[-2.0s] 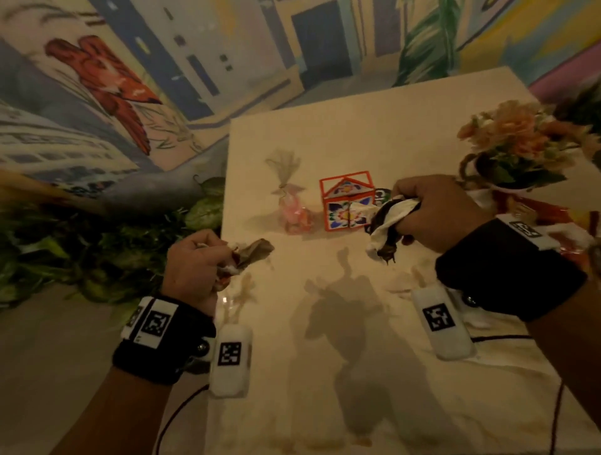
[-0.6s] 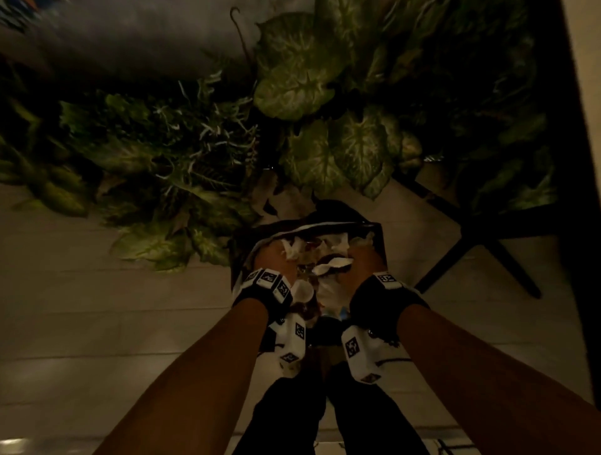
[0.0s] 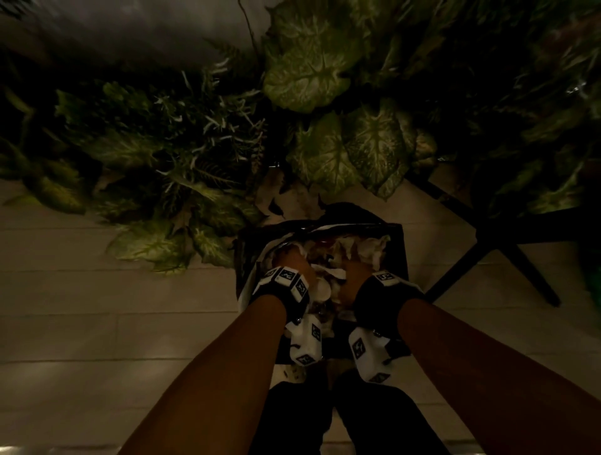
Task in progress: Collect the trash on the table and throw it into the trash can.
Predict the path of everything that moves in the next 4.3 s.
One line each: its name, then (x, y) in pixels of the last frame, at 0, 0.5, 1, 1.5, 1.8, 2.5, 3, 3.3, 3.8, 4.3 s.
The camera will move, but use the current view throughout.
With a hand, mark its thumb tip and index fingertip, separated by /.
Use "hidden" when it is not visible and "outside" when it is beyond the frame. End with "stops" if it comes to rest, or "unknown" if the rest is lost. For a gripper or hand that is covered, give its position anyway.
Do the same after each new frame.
dark wrapper bunched with white tissue: (331, 272) (342, 279) hidden hidden hidden hidden hidden hidden hidden hidden
left hand: (316, 264)/(295, 246) (307, 297)/(300, 274) (493, 307)/(516, 297) unknown
right hand: (326, 284)/(332, 259) (353, 317)/(355, 273) unknown

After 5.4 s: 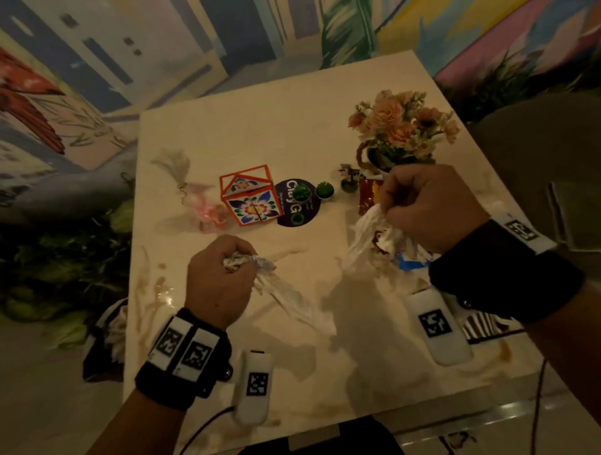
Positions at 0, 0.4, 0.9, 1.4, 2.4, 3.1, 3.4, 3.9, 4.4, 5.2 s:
long twisted white tissue strip: (280, 291) (153, 294) (58, 333) (55, 343) (134, 326) (108, 329) (108, 329) hidden hidden hidden
bunch of torn white tissue: (374, 239) (321, 259) (197, 281) (65, 320) (144, 325) (119, 320) (119, 320) hidden hidden hidden
left hand: (254, 261)/(254, 259) (134, 268)/(125, 272) (19, 319)/(15, 323) (25, 335)/(22, 334) (140, 346)/(130, 322) (111, 338)/(115, 324) (43, 328)/(41, 324) (71, 305)/(71, 301) (173, 286)/(173, 282) (424, 212)/(375, 171)
right hand: (391, 212)/(382, 212) (313, 241)/(303, 239) (171, 260)/(151, 262) (56, 301)/(29, 306) (139, 335)/(150, 325) (114, 341)/(136, 318) (29, 352)/(43, 336) (169, 354)/(167, 338) (318, 314)/(317, 300) (457, 309)/(475, 256)

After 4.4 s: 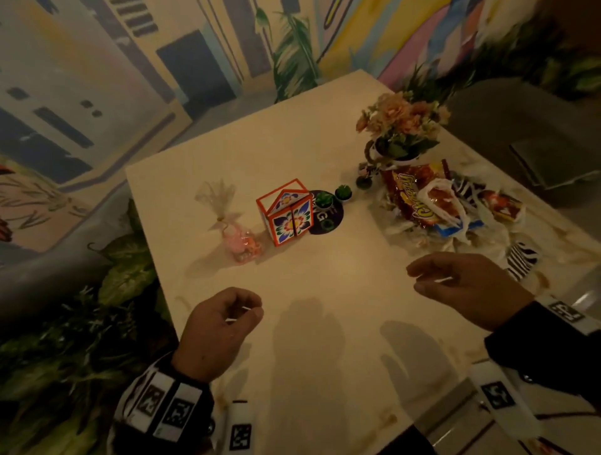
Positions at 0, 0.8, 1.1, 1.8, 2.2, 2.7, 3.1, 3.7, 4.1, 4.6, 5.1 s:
red Cheezy snack bag with tissue strip: (423, 194) (423, 194) (421, 194) (393, 211) (386, 212) (330, 239) (246, 289) (79, 445) (67, 451) (96, 445) (152, 405)
bunch of long white tissue strips: (474, 242) (474, 242) (474, 242) (485, 220) (480, 197) (427, 203) (370, 235) (229, 333) (134, 405) (133, 413) (182, 373)
left hand: (259, 313)/(260, 308) (451, 182)/(395, 161) (439, 197)/(398, 185) (389, 221)/(378, 205) (373, 224)/(368, 205) (312, 257)/(298, 245) (228, 309)/(209, 302) outside outside outside (148, 426)/(146, 420)
right hand: (415, 287)/(409, 276) (499, 256)/(492, 211) (493, 266)/(476, 218) (507, 219)/(518, 210) (511, 196)/(529, 183) (463, 186)/(453, 189) (392, 216)/(378, 219) (240, 303)/(227, 317) (147, 380)/(129, 398) (152, 402)/(140, 404) (177, 394)/(183, 396)

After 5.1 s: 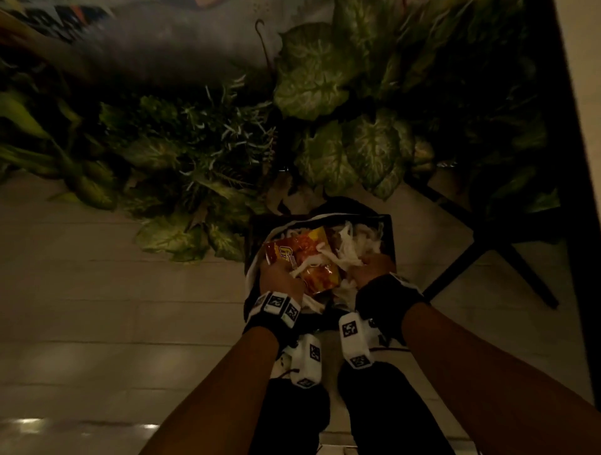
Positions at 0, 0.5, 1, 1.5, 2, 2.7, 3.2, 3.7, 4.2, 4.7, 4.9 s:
left hand: (297, 280)/(291, 270) (315, 271)/(296, 258) (306, 292)/(284, 252) (344, 256)/(341, 237) outside outside outside outside outside unknown
right hand: (346, 267)/(347, 272) (329, 261)/(341, 258) (348, 267)/(368, 250) (555, 407)/(530, 370) unknown

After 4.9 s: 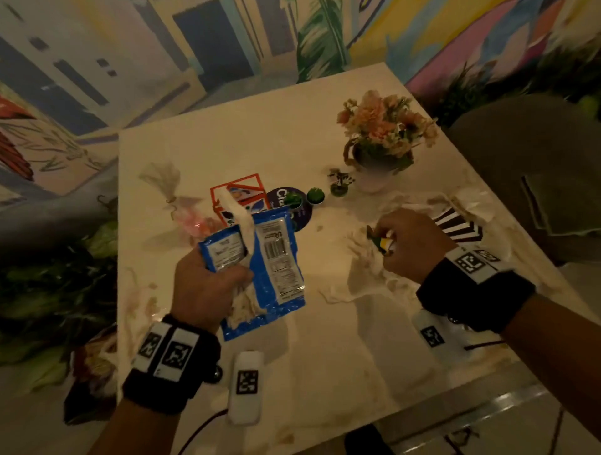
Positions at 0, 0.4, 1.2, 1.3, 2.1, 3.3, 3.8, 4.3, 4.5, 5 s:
blue snack wrapper: (255, 272) (124, 328) (32, 410) (36, 407) (114, 365) (97, 374) stops
small red and brown wrapper: (381, 242) (294, 275) (23, 383) hidden hidden (138, 351) stops
left hand: (248, 275)/(249, 249) (127, 325)/(121, 305) (27, 406)/(27, 405) (34, 404)/(31, 405) (107, 367)/(99, 377) (15, 379)/(12, 378) (75, 343)/(74, 338) (217, 355)/(218, 336) (268, 336)/(271, 306) (400, 303)/(369, 249)
right hand: (383, 257)/(372, 236) (291, 297)/(290, 271) (18, 394)/(7, 372) (20, 408)/(14, 391) (129, 380)/(135, 355) (8, 407)/(15, 385) (256, 368)/(249, 343) (407, 343)/(408, 316) (437, 338)/(439, 308) (449, 286)/(432, 242)

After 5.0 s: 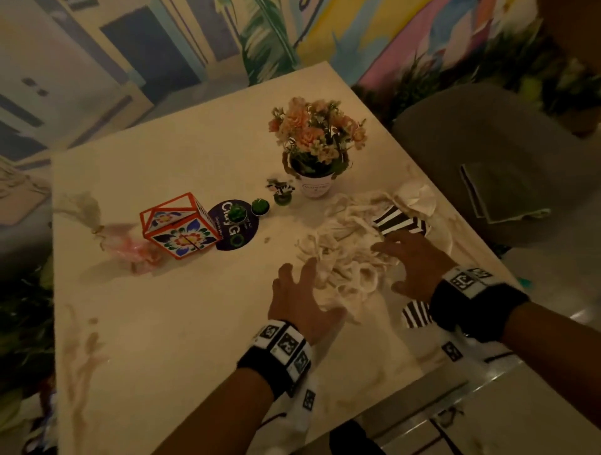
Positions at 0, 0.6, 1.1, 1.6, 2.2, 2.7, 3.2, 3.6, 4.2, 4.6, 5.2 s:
small wad of shredded white tissue: (329, 286) (312, 289) (259, 296) (297, 277) (217, 311) (49, 359) outside outside outside (64, 377) hidden
large wad of crumpled white tissue: (355, 258) (343, 259) (335, 276) (364, 268) (293, 178) (188, 277) (104, 330) outside (23, 384) (82, 373) (122, 364)
left hand: (344, 309)/(313, 258) (304, 300)/(304, 295) (252, 296)/(243, 295) (288, 292)/(296, 260) (209, 315)/(206, 309) (35, 370)/(13, 372) outside outside outside (45, 390)/(48, 373) (107, 385)/(100, 361)
right hand: (391, 287)/(373, 243) (351, 286)/(327, 236) (339, 276)/(346, 269) (365, 278)/(364, 267) (290, 177)/(289, 169) (174, 293)/(168, 284) (92, 343)/(61, 349) outside outside (61, 393)/(74, 381) (99, 378)/(119, 367)

